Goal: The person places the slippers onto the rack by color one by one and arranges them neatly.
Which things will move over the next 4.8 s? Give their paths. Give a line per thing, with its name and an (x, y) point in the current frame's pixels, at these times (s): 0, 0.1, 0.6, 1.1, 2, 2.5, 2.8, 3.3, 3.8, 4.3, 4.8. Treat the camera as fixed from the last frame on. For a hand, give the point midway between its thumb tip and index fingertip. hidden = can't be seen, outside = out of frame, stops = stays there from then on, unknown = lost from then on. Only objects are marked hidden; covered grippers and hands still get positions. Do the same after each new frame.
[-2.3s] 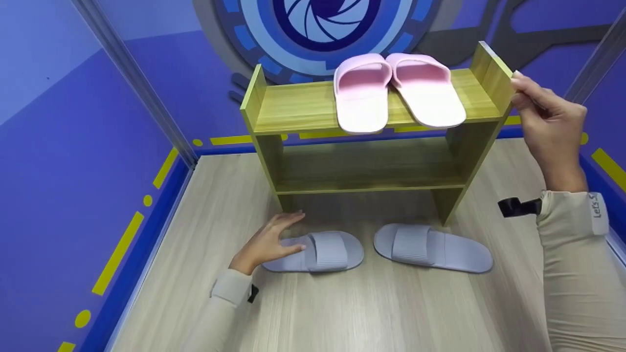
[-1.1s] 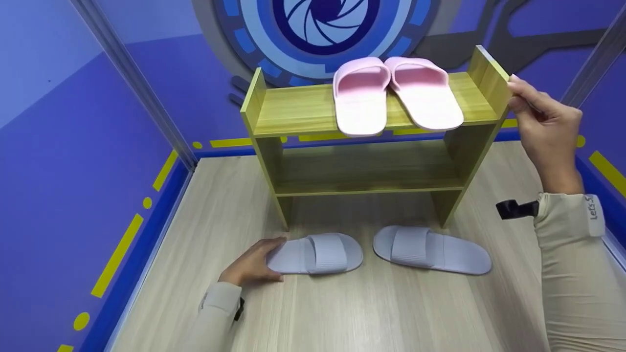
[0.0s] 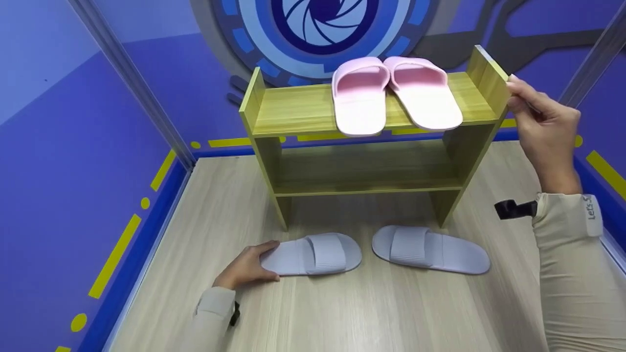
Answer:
gray slipper: (311, 255) (311, 255) (313, 258) (317, 259) (326, 249) (332, 240) (335, 233) (337, 218) (339, 200) (341, 186) (343, 177)
left hand: (284, 263) (284, 264) (285, 264) (288, 264) (293, 255) (297, 247) (300, 243) (302, 232) (305, 221) (311, 210) (315, 201)

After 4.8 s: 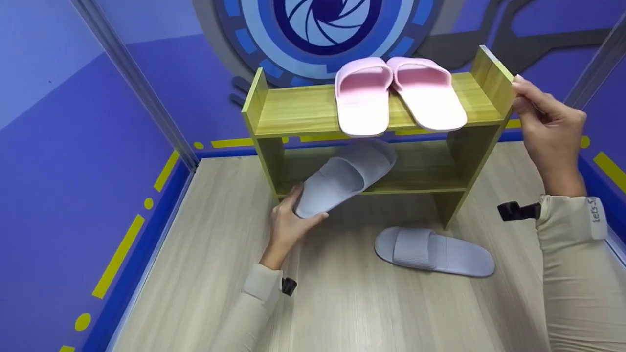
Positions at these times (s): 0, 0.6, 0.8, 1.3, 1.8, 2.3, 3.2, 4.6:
left hand: (318, 202) (321, 191) (321, 191) (321, 193) (318, 195) (322, 196) (334, 204) (352, 202)

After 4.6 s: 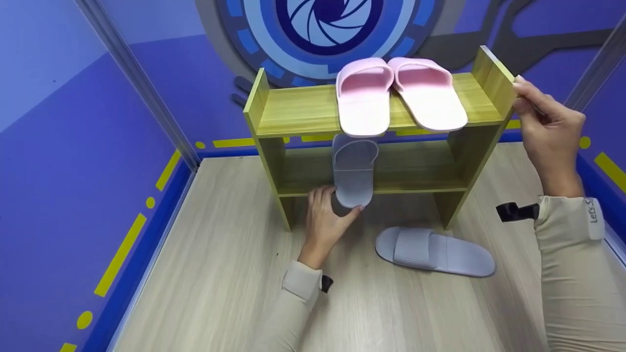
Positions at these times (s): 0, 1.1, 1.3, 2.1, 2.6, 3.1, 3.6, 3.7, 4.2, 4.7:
left hand: (352, 202) (319, 179) (300, 167) (252, 122) (254, 114) stops
right hand: (516, 96) (515, 99) (521, 103) (499, 182) (469, 230) (461, 253) (463, 262) stops

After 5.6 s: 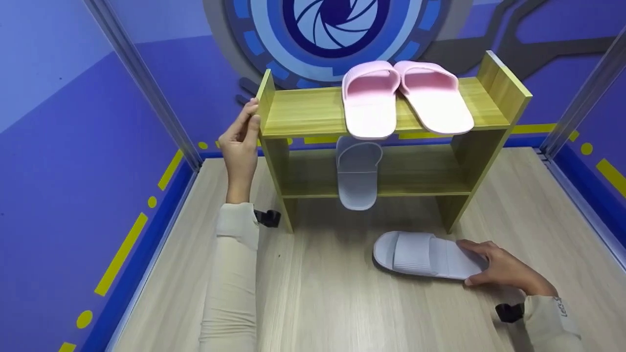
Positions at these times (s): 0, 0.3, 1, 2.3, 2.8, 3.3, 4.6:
gray slipper: (431, 256) (431, 255) (427, 251) (424, 242) (419, 232) (412, 218) (399, 183)
right hand: (464, 265) (464, 263) (460, 256) (459, 242) (457, 236) (451, 228) (432, 211)

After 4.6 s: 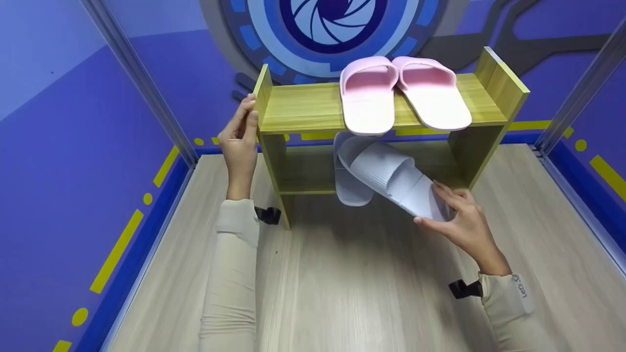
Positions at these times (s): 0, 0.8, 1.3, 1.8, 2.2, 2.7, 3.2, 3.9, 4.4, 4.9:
gray slipper: (396, 179) (404, 167) (412, 163) (416, 163) (415, 162) (413, 164) (412, 166) (407, 166) (404, 164) (399, 164)
right hand: (429, 207) (426, 192) (425, 184) (425, 184) (424, 187) (425, 191) (428, 195) (417, 196) (411, 193) (405, 191)

